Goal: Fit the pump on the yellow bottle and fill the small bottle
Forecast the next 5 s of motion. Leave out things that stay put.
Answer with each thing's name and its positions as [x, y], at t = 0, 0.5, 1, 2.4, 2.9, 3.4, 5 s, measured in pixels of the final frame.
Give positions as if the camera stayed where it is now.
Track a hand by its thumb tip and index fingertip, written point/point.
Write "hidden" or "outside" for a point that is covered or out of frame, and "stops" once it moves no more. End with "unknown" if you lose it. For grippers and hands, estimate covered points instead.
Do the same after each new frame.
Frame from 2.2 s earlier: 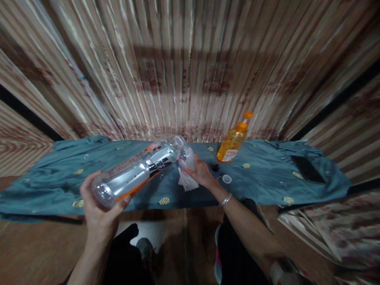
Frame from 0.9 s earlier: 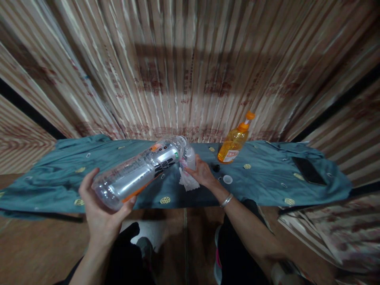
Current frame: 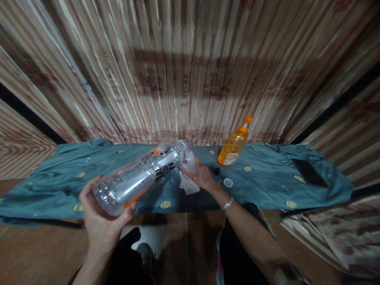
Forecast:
left hand: [138, 200]/[100, 178] [138, 200]/[100, 177] [138, 197]/[101, 173] [135, 197]/[97, 167] stops

